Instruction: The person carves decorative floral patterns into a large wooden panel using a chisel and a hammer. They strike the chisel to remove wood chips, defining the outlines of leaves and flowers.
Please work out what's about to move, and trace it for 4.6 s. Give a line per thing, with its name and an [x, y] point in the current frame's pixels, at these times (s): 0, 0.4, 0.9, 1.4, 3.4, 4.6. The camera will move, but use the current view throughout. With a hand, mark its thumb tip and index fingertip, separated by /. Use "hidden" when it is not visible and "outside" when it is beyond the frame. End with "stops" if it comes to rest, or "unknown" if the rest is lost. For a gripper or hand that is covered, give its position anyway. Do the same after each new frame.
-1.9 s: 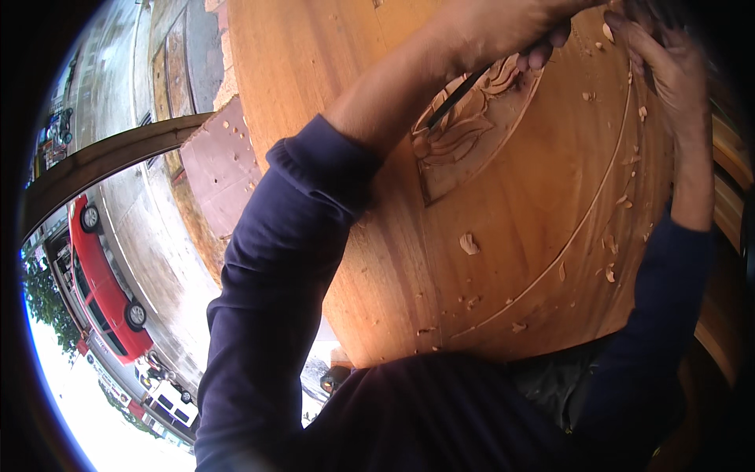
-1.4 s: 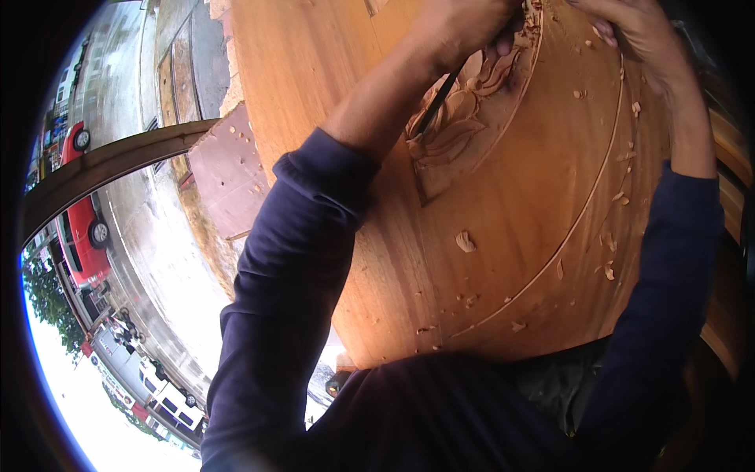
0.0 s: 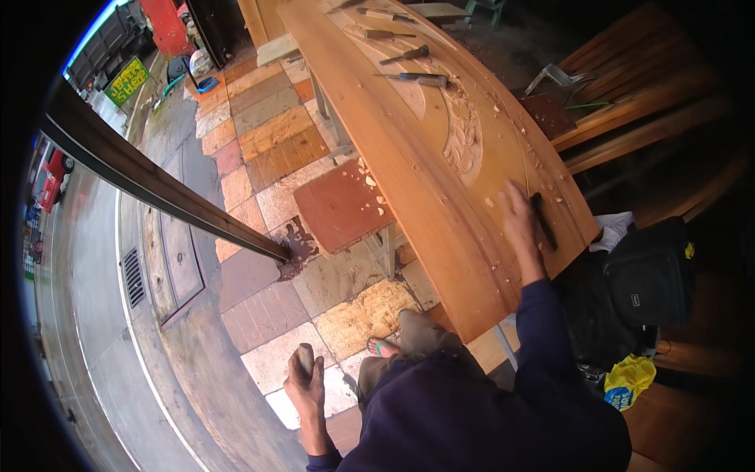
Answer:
wooden-handled carving chisel: [306, 360] [269, 310] [271, 250] [313, 195] [414, 241] [475, 138]
claw hammer: [541, 217] [541, 217] [541, 217] [541, 217] [535, 216] [547, 179]
left hand: [320, 359]/[301, 349] [284, 313]/[268, 300] [282, 254]/[272, 237] [317, 205]/[310, 192] [467, 236]/[472, 211] [448, 111]/[438, 106]
right hand: [502, 194]/[507, 179] [405, 183]/[404, 162] [400, 231]/[404, 210] [447, 298]/[451, 307] [536, 236]/[545, 229] [511, 208]/[507, 189]

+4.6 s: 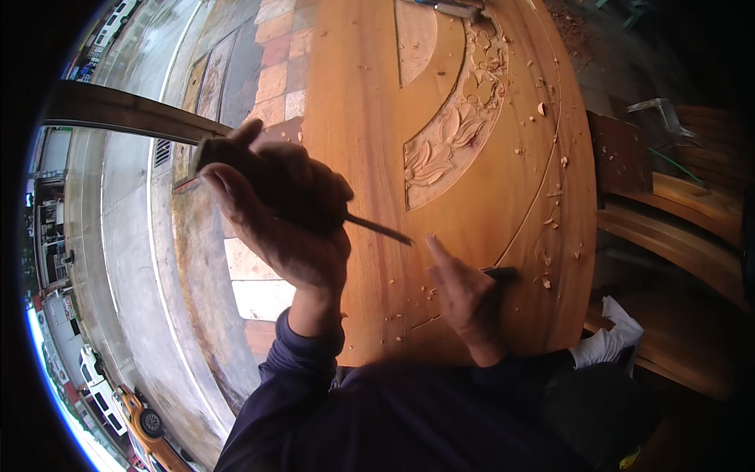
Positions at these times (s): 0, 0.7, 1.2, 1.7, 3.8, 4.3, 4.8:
wooden-handled carving chisel: [304, 201] [418, 74] [418, 74] [419, 76] [456, 87] [458, 90] [471, 94]
claw hammer: [498, 275] [517, 274] [530, 240] [543, 221] hidden hidden hidden
left hand: [207, 177]/[267, 125] [362, 6]/[377, 14] [363, 2]/[378, 14] [364, 3]/[377, 15] [481, 13]/[479, 23] [496, 21]/[492, 29] [520, 37]/[516, 45]
right hand: [428, 274]/[436, 247] [510, 299]/[536, 268] [523, 265]/[559, 236] [542, 243]/[569, 211] unknown

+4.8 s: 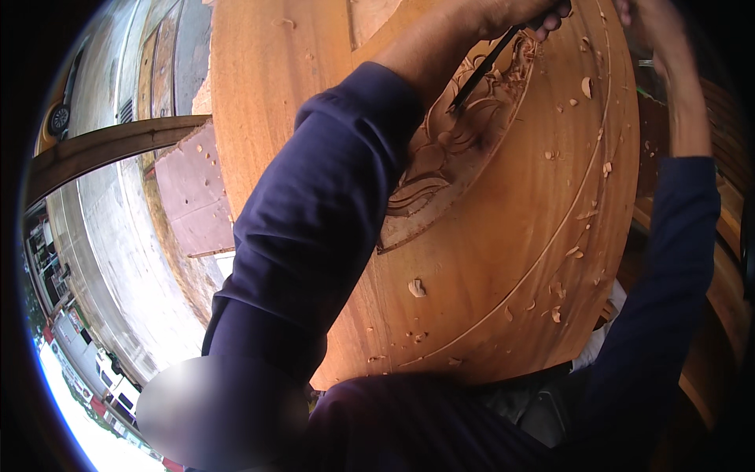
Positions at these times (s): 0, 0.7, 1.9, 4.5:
wooden-handled carving chisel: [495, 53] [482, 62] [458, 55] [466, 50]
left hand: outside [604, 2]/[590, 9] outside outside
right hand: outside [607, 6]/outside outside unknown

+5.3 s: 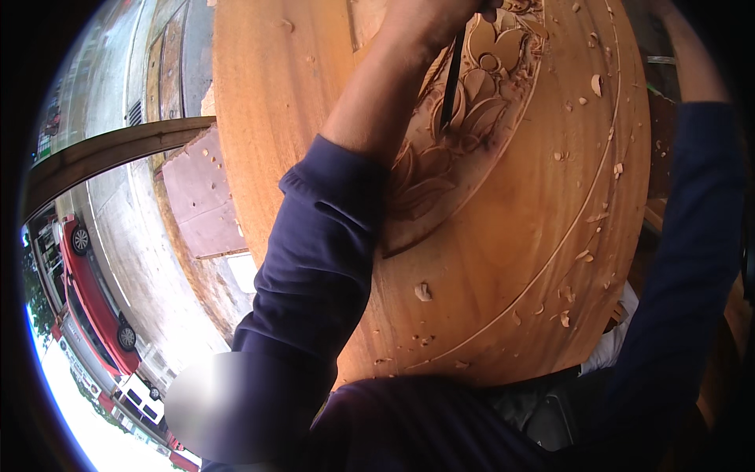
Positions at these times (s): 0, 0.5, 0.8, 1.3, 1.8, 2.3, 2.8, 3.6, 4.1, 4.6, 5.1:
wooden-handled carving chisel: [457, 57] [386, 45] [220, 257] [262, 307] [235, 322] [208, 305] [146, 226] [126, 85] [136, 36] hidden hidden
claw hammer: hidden hidden outside [545, 275] [541, 308] stops
left hand: outside outside [216, 220]/[215, 176] [292, 302]/[262, 266] [251, 316]/[237, 303] [226, 298]/[211, 283] [171, 219]/[159, 198] [167, 82]/[175, 61] [177, 36]/[187, 16] outside unknown

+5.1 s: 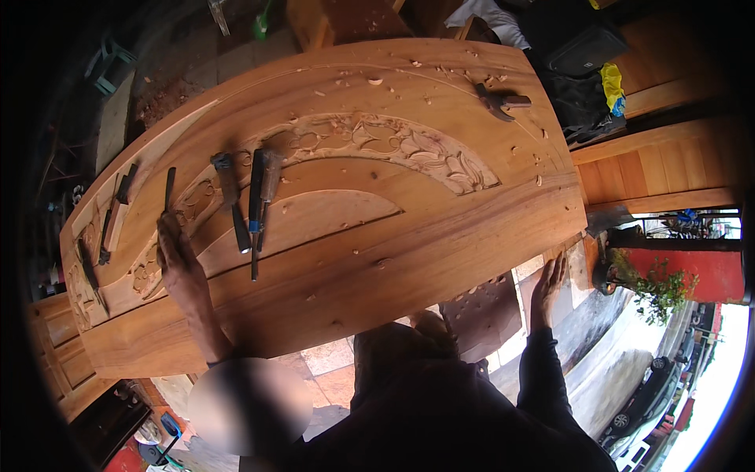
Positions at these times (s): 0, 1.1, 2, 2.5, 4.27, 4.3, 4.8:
wooden-handled carving chisel: [169, 236] [219, 251] stops
left hand: [181, 237]/[163, 221] [326, 273]/[303, 259] [329, 274]/[304, 260] [336, 277]/[308, 259] [258, 184]/[228, 171] [257, 183]/[228, 170] [332, 165]/[299, 145]
right hand: [547, 265]/[561, 251] [690, 371]/[678, 369] [709, 344]/[696, 362] [619, 251]/[615, 250] [501, 103]/[496, 86] stops

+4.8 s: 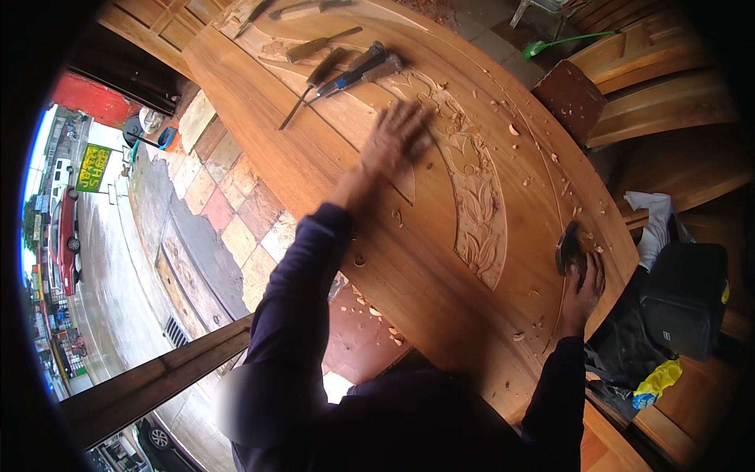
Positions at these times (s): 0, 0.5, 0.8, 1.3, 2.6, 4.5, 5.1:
left hand: [429, 140]/[428, 106] [476, 291]/[482, 256] [469, 344]/[478, 312] outside [257, 256]/[257, 256] [212, 247]/[217, 250] [201, 244]/[206, 253]
right hand: [578, 268]/[590, 253] [575, 265]/[589, 251] [573, 261]/[586, 249] [569, 259]/[581, 245] [544, 276]/[562, 272] [229, 49]/[237, 51] [201, 57]/[206, 58]

